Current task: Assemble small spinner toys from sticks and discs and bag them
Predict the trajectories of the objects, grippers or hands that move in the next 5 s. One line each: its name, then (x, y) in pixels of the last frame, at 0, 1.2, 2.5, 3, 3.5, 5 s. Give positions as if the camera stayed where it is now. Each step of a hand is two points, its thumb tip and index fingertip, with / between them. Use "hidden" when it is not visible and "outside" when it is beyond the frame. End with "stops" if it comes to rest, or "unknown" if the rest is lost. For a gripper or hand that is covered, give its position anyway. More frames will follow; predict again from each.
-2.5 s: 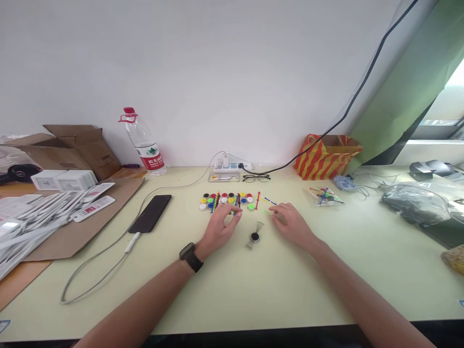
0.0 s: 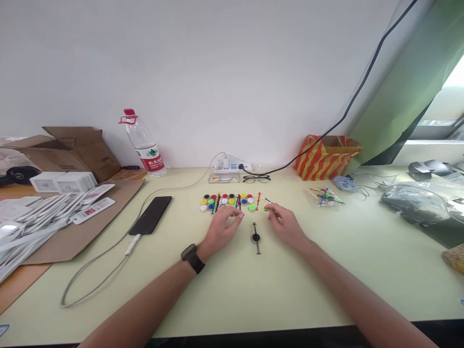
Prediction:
black spinner: (256, 238) (259, 239) (279, 221) (279, 221) hidden (295, 215)
green stick: hidden (256, 240) (247, 236) (248, 236) (253, 237) (253, 238)
green disc: (252, 207) (249, 226) (255, 237) stops
left hand: (242, 215)/(243, 218) (246, 226)/(251, 226) (255, 243)/(256, 236) (257, 242)/(258, 241) (257, 248)/(259, 236) (242, 219)/(244, 217)
right hand: (271, 214)/(264, 211) (254, 248)/(256, 242) (259, 234)/(256, 231) (260, 235)/(257, 230) (265, 229)/(262, 225) (293, 216)/(287, 208)

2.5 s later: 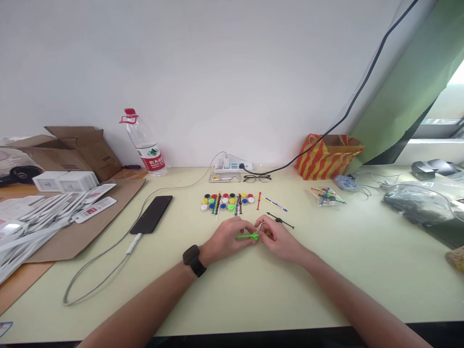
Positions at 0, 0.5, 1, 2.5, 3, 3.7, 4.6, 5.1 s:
black spinner: (279, 220) (279, 220) hidden (296, 215) hidden hidden (298, 217) (298, 217)
white stick: (278, 207) (278, 207) (278, 207) (278, 207) (278, 207) (272, 204) (252, 221) (267, 203)
left hand: (255, 242)/(256, 235) (258, 241)/(258, 240) (257, 248)/(260, 236) (242, 218)/(244, 217) (242, 218)/(244, 217) (242, 219)/(245, 218) (245, 220)/(249, 218) (242, 216)/(244, 215)
right hand: (260, 234)/(257, 231) (260, 234)/(257, 230) (266, 228)/(262, 224) (293, 216)/(287, 207) (281, 220)/(273, 214) (279, 221)/(275, 216) (267, 223)/(261, 223) (274, 219)/(268, 200)

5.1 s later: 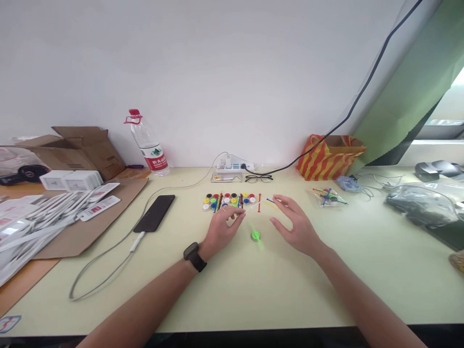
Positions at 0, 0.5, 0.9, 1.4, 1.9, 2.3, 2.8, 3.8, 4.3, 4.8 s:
green stick: (257, 237) (257, 237) (257, 237) (257, 237) (257, 237) (257, 237) (272, 232) (293, 222) stops
green disc: (256, 235) (256, 235) (256, 235) (256, 235) (256, 235) (256, 235) (276, 232) (291, 221) stops
white stick: (270, 200) (264, 204) (265, 206) (268, 200) (260, 202) (259, 203) (273, 192) (267, 216) hidden hidden
left hand: (244, 215)/(246, 214) (242, 213)/(244, 212) (242, 213)/(244, 212) (242, 213)/(244, 212) (244, 215)/(246, 213) (251, 223)/(250, 221) (269, 253)/(268, 227) (252, 239)/(253, 240) stops
right hand: (275, 219)/(270, 200) (267, 228)/(262, 206) (267, 233)/(264, 215) (267, 231)/(266, 209) (266, 230)/(258, 210) (262, 230)/(254, 214) (274, 215)/(270, 208) (268, 223)/(261, 215) (263, 225)/(256, 214) (263, 224)/(257, 215)

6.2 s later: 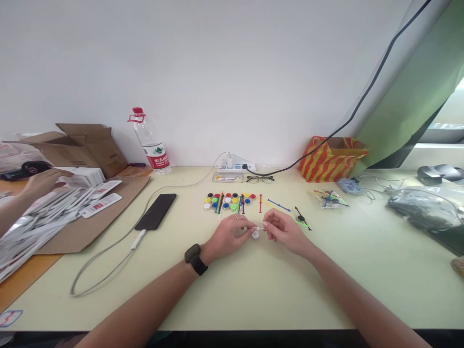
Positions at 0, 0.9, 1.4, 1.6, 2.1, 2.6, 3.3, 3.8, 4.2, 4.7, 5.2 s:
red stick: (261, 203) (261, 203) (261, 203) (261, 203) (261, 203) (261, 203) (261, 203) (261, 204) (269, 195) (263, 194) (259, 196)
left hand: (254, 230)/(258, 232) (255, 234)/(260, 235) (256, 236)/(259, 239) (256, 238)/(259, 240) (258, 245)/(260, 238) (244, 214)/(244, 216) (240, 211)/(239, 216) (238, 211)/(238, 216) (239, 212)/(239, 216) (242, 214)/(242, 217) (243, 215)/(243, 219)
right hand: (263, 225)/(265, 226) (257, 233)/(258, 229) (257, 233)/(258, 228) (256, 234)/(257, 229) (264, 227)/(265, 225) (282, 211)/(280, 221) (274, 217)/(265, 215) (265, 203)/(261, 206) (275, 198)/(273, 200) (276, 199)/(268, 199) (270, 202)/(260, 200)

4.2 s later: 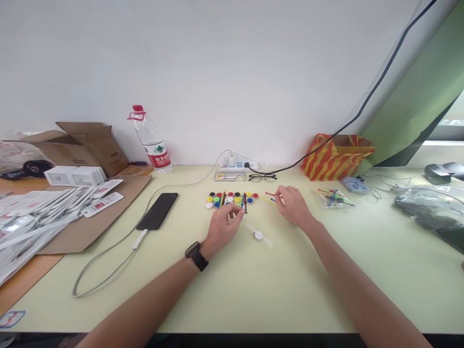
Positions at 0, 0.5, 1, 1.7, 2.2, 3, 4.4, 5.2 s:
white stick: (259, 235) (259, 235) (259, 235) (259, 235) (259, 235) (255, 240) (300, 226) (300, 226)
red stick: (273, 194) (267, 193) (263, 195) (264, 198) (265, 213) (259, 228) stops
red disc: (255, 195) (255, 195) (255, 195) (258, 199) (257, 219) (254, 232) (260, 234) (259, 232)
left hand: (242, 212)/(242, 216) (245, 214)/(245, 217) (246, 215)/(246, 219) (247, 216)/(246, 219) (248, 216)/(247, 220) (253, 228)/(256, 231) (261, 236)/(261, 223) (260, 236)/(262, 238)
right hand: (278, 198)/(277, 199) (280, 198)/(272, 198) (274, 202)/(263, 200) (277, 204)/(266, 202) (276, 210)/(268, 215) (261, 242)/(263, 240) (262, 230)/(262, 234) (261, 230)/(262, 225)

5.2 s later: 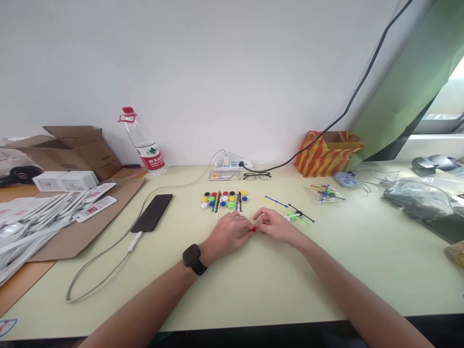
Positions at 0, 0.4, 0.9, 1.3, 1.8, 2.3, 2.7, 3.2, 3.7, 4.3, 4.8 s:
yellow stick: (271, 201) (271, 201) (271, 201) (271, 201) (271, 201) (271, 201) (271, 201) (276, 190) (270, 200) (267, 198) (267, 185)
left hand: (254, 233)/(256, 235) (254, 238)/(255, 238) (251, 227)/(252, 220) (244, 217)/(246, 213) (238, 210)/(238, 212) (238, 211)/(239, 213) stops
right hand: (255, 228)/(255, 223) (254, 229)/(255, 224) (261, 215)/(260, 211) (279, 194)/(276, 199) (272, 211)/(266, 209) (271, 212)/(267, 212) (277, 200)/(271, 199) (281, 195)/(276, 193) (268, 201)/(265, 199) (265, 203)/(261, 197) (269, 199)/(263, 198)

